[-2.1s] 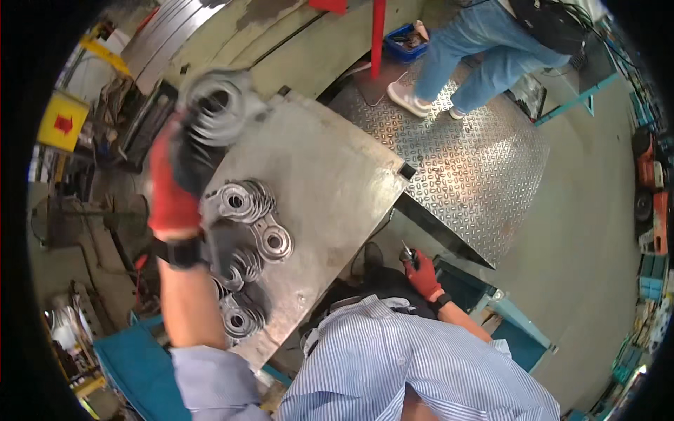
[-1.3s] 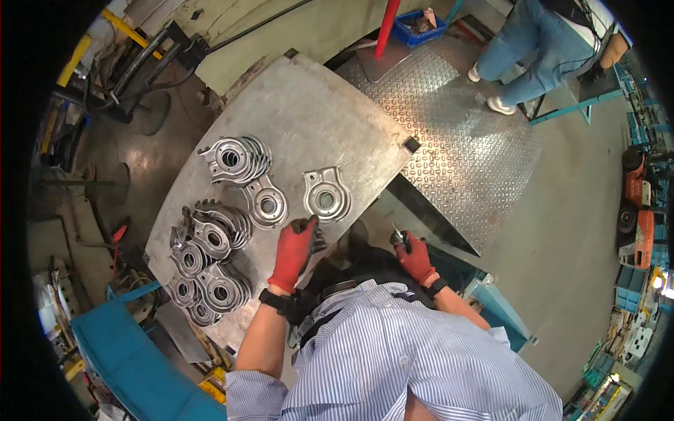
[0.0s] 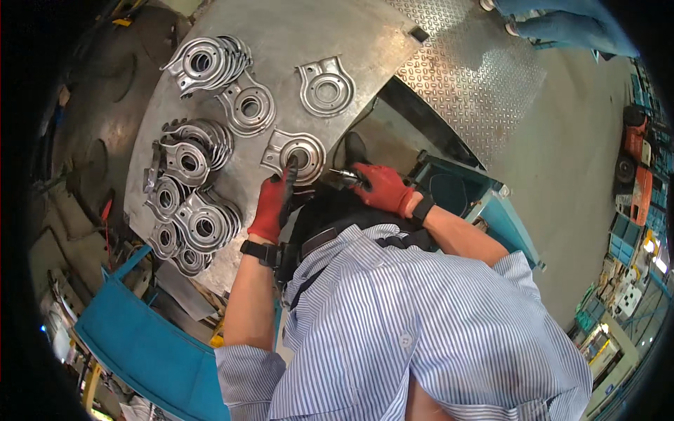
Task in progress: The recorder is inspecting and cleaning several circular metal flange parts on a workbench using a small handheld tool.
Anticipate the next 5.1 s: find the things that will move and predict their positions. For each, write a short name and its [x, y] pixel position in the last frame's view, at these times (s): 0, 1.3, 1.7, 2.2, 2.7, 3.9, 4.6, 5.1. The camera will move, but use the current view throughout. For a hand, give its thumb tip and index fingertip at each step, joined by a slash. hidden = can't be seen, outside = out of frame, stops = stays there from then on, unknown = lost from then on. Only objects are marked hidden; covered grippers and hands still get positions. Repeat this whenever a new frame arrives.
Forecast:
small handheld rotary deburring tool: [352, 177] [338, 175] [370, 163] [389, 153] [387, 147] [361, 159] [362, 154] [357, 157]
circular metal flange with tab: [297, 158] [294, 156] [280, 162] [245, 106] stops
circular metal flange with tab: [325, 89] [325, 89] [325, 89] [325, 89] [321, 94] [320, 130] stops
left hand: [290, 166]/[301, 175] [286, 160]/[276, 179] [265, 168]/[265, 181] [260, 111]/[244, 119] [306, 102]/[290, 99] [305, 132]/[297, 137] stops
right hand: [354, 189]/[355, 167] [340, 187]/[341, 169] [365, 174]/[371, 155] [386, 165]/[393, 150] [387, 160]/[392, 142] [362, 171]/[365, 154] [361, 167]/[365, 152] [355, 167]/[360, 151]

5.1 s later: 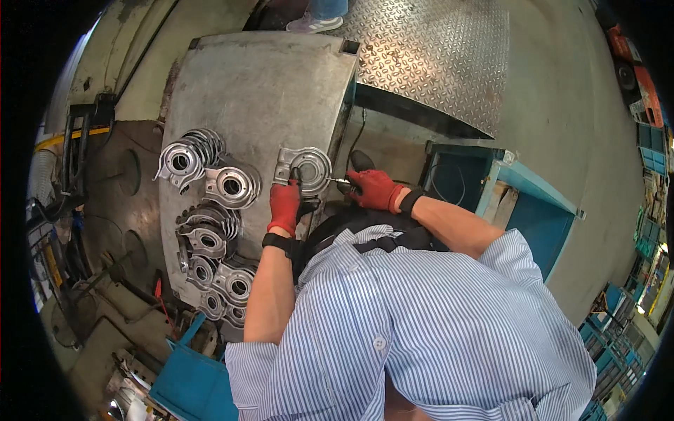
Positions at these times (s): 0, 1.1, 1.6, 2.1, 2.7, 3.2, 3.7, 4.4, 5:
small handheld rotary deburring tool: [348, 184] [377, 153] [374, 153] [399, 143] [443, 161] [443, 165] [423, 138] [420, 130] [407, 140]
circular metal flange with tab: [306, 171] [285, 189] [225, 188] stops
circular metal flange with tab: hidden hidden hidden hidden hidden hidden [108, 43] [267, 119] [287, 123]
circular metal flange with tab: hidden hidden hidden hidden hidden hidden [111, 43] [272, 120] [291, 126]
left hand: [294, 176]/[290, 182] [270, 197]/[264, 198] [200, 187]/[186, 192] unknown
right hand: [348, 194]/[349, 177] [373, 165]/[374, 149] [374, 164]/[379, 146] [395, 152]/[401, 139] [436, 163]/[442, 158] [438, 169]/[445, 161] [419, 143]/[420, 136] [419, 139]/[423, 129] [404, 147]/[406, 143]

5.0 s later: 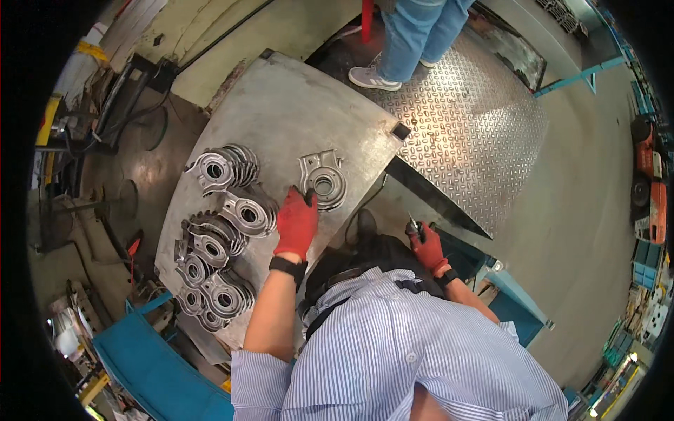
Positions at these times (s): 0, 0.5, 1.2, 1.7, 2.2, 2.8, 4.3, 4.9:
small handheld rotary deburring tool: [416, 227] [415, 246] [345, 275] [333, 266] [332, 268] [332, 268] [381, 253] [394, 249]
circular metal flange with tab: [323, 183] [323, 183] [303, 246] [301, 245] [302, 241] [301, 240] [233, 222] [248, 242]
left hand: [312, 193]/[297, 191] [311, 188]/[301, 187] [296, 252]/[292, 259] [298, 247]/[286, 249] [297, 245]/[286, 247] [295, 241]/[283, 247] [236, 232]/[227, 232] [311, 187]/[296, 164]
right hand: [411, 233]/[414, 228] [407, 253]/[417, 241] [344, 284]/[348, 268] [333, 277]/[339, 262] [331, 278]/[338, 268] [330, 277]/[336, 267] [376, 263]/[385, 246] [391, 256]/[397, 246]

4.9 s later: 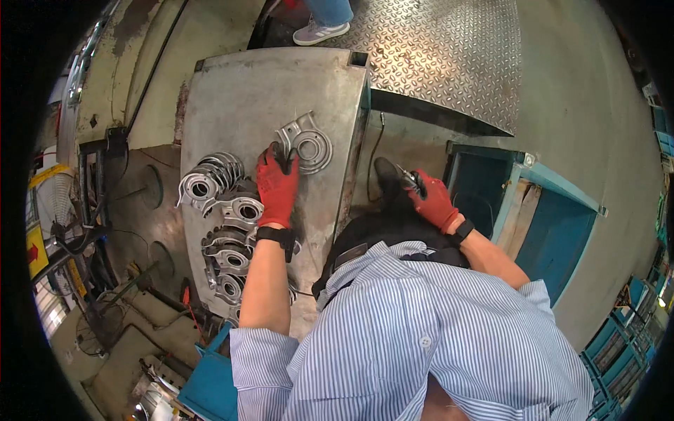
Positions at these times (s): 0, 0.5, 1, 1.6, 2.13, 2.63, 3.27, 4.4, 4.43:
small handheld rotary deburring tool: [411, 180] [415, 187] [392, 189] [364, 185] [365, 188] [365, 189] [373, 176] [390, 174] [389, 173]
circular metal flange with tab: [257, 237] [276, 246] [276, 246] [276, 246] [276, 246] [276, 246] [276, 246] hidden hidden
circular metal flange with tab: [306, 146] [307, 145] [319, 165] [322, 175] [322, 174] [322, 175] [324, 173] [275, 248] [275, 248]
left hand: [296, 155]/[272, 143] [296, 145]/[280, 144] [313, 180]/[299, 182] [320, 182]/[303, 192] [320, 183]/[303, 190] [320, 183]/[303, 191] [326, 179]/[308, 188] [277, 249]/[251, 252] [277, 250]/[251, 253]
right hand: [410, 189]/[412, 176] [412, 197]/[418, 180] [394, 201]/[396, 182] [366, 197]/[370, 184] [367, 200]/[371, 186] [368, 202]/[369, 187] [374, 187]/[377, 174] [389, 187]/[389, 170] [387, 187]/[386, 168]

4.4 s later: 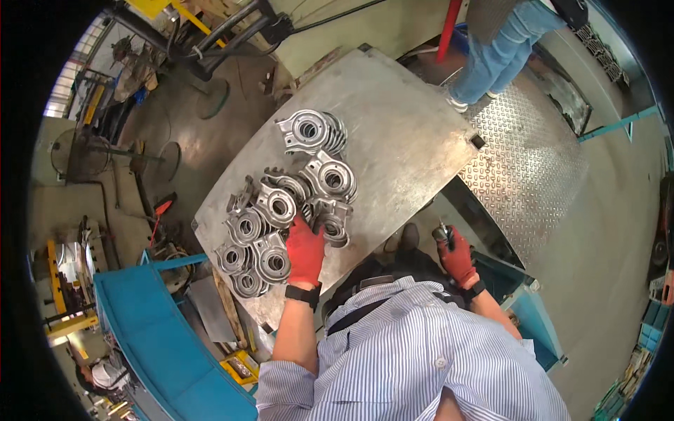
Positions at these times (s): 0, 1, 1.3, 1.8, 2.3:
small handheld rotary deburring tool: [445, 233] [435, 201] [434, 199] [440, 199] [486, 184]
left hand: [324, 226]/[299, 212] [424, 181]/[428, 181] [422, 183]/[428, 184] [434, 184]/[437, 188] [421, 212]/[422, 202]
right hand: [438, 241]/[445, 228] [445, 236]/[458, 197] [448, 235]/[455, 216] [457, 235]/[459, 221] [490, 211]/[495, 197]

